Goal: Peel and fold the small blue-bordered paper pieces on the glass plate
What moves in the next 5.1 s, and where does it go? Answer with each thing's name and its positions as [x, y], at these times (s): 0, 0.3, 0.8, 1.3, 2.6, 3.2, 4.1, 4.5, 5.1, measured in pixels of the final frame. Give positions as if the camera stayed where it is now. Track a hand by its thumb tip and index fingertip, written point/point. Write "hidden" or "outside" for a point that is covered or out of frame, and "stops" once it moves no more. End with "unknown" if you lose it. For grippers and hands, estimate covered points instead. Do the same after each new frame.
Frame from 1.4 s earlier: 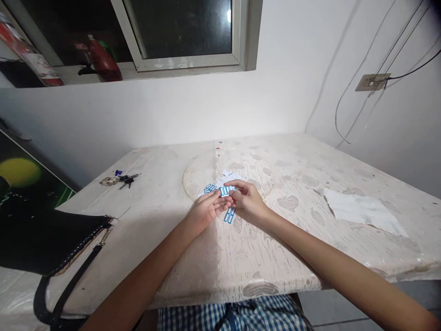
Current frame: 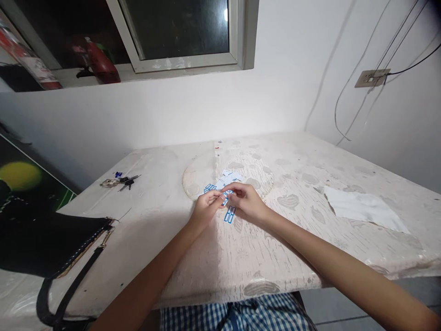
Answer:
small stack of blue-bordered paper labels: [226, 197] [219, 190] [211, 187] [216, 189] hidden [222, 200] stops
blue-bordered paper label piece: hidden hidden [240, 186] [237, 183] hidden hidden [221, 197] [223, 196] [225, 195]
left hand: [228, 197]/[226, 198] [222, 193]/[220, 193] [215, 189]/[212, 190] [220, 192]/[217, 192] [221, 197]/[221, 197] [222, 197]/[224, 197] [223, 199]/[226, 195] stops
right hand: [229, 197]/[222, 194] [235, 185]/[231, 169] [241, 189]/[241, 189] [237, 181]/[239, 179] [219, 208]/[209, 196] [230, 199]/[216, 190] [225, 198]/[222, 184] [226, 194]/[226, 181] [228, 193]/[229, 179]

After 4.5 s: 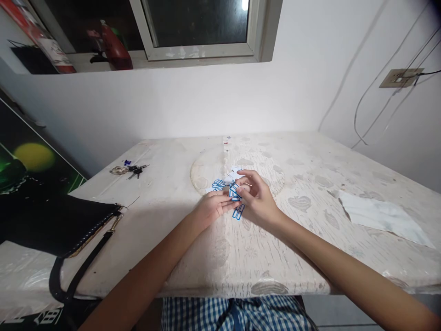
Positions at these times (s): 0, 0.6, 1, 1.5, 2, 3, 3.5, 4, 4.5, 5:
right hand: [238, 189]/[238, 175] [240, 188]/[241, 173] [238, 189]/[240, 176] [238, 189]/[240, 177] [244, 184]/[247, 173] [244, 187]/[240, 182] [242, 191]/[239, 186] [244, 194]/[238, 189] [248, 194]/[237, 190] [245, 194]/[234, 191]

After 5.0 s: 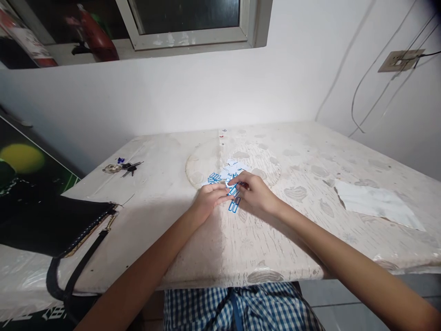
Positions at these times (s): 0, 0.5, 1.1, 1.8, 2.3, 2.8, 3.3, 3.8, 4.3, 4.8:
left hand: [232, 190]/[231, 191] [233, 189]/[232, 191] [234, 189]/[236, 191] [230, 187]/[233, 188] [229, 189]/[232, 188] [226, 185]/[229, 191] stops
right hand: [240, 187]/[229, 185] [239, 180]/[232, 180] [237, 182]/[226, 181] [236, 185]/[226, 183] [237, 190]/[225, 180] [238, 192]/[223, 182] [234, 192]/[222, 179] [233, 191]/[222, 179] [234, 185]/[222, 176] [237, 187]/[225, 174]

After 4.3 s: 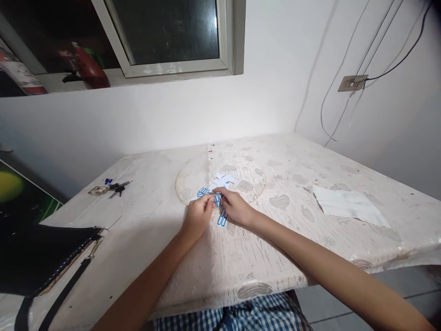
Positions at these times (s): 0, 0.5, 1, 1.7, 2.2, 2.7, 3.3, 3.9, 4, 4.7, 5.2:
left hand: [213, 198]/[216, 202] [214, 197]/[216, 202] [215, 199]/[218, 203] [216, 201]/[220, 203] [217, 200]/[219, 202] [216, 200]/[219, 201] [215, 199]/[217, 198] [214, 200]/[216, 200] [214, 200]/[216, 200] [221, 201]/[224, 212] [218, 200]/[218, 211]
right hand: [223, 198]/[211, 191] [226, 200]/[214, 188] [222, 203]/[214, 186] [218, 203]/[212, 190] [228, 205]/[222, 197] [220, 203]/[221, 192] [223, 197]/[221, 200] [222, 200]/[219, 200] [222, 200]/[220, 200] [220, 195]/[226, 197] [219, 195]/[222, 198]

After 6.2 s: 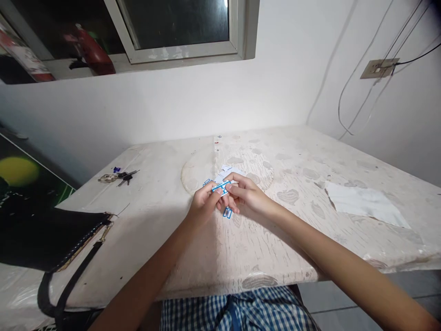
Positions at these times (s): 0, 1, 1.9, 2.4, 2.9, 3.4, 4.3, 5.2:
small stack of blue-bordered paper labels: [222, 188] [223, 188] [224, 210] [221, 186] [220, 188] [221, 188] [222, 190] [220, 192]
left hand: [224, 188]/[223, 198] [220, 188]/[222, 195] [222, 211]/[231, 218] [225, 188]/[222, 195] [225, 191]/[223, 196] [228, 192]/[227, 196] [227, 193]/[229, 193] [223, 193]/[223, 193]
right hand: [226, 185]/[226, 188] [228, 187]/[230, 189] [227, 209]/[225, 205] [225, 188]/[227, 187] [225, 189]/[222, 191] [226, 190]/[217, 182] [221, 199]/[218, 184] [224, 190]/[218, 180]

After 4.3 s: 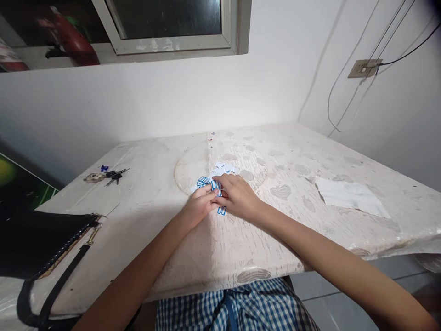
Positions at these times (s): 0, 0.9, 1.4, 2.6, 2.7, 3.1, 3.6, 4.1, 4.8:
small stack of blue-bordered paper labels: [216, 188] [214, 189] [216, 194] [216, 192] [216, 193] [216, 190] [218, 190] [178, 179] [179, 180]
left hand: [221, 190]/[223, 190] [217, 190]/[216, 190] [218, 194]/[220, 194] [220, 191]/[221, 194] [218, 191]/[218, 193] [218, 191]/[219, 190] [228, 195]/[229, 195] [182, 179]/[183, 177] [183, 180]/[185, 178]
right hand: [215, 196]/[212, 182] [218, 187]/[212, 177] [219, 192]/[213, 179] [213, 202]/[204, 185] [213, 202]/[204, 184] [214, 199]/[207, 183] [220, 188]/[214, 185] [210, 178]/[205, 177] [204, 187]/[200, 185]

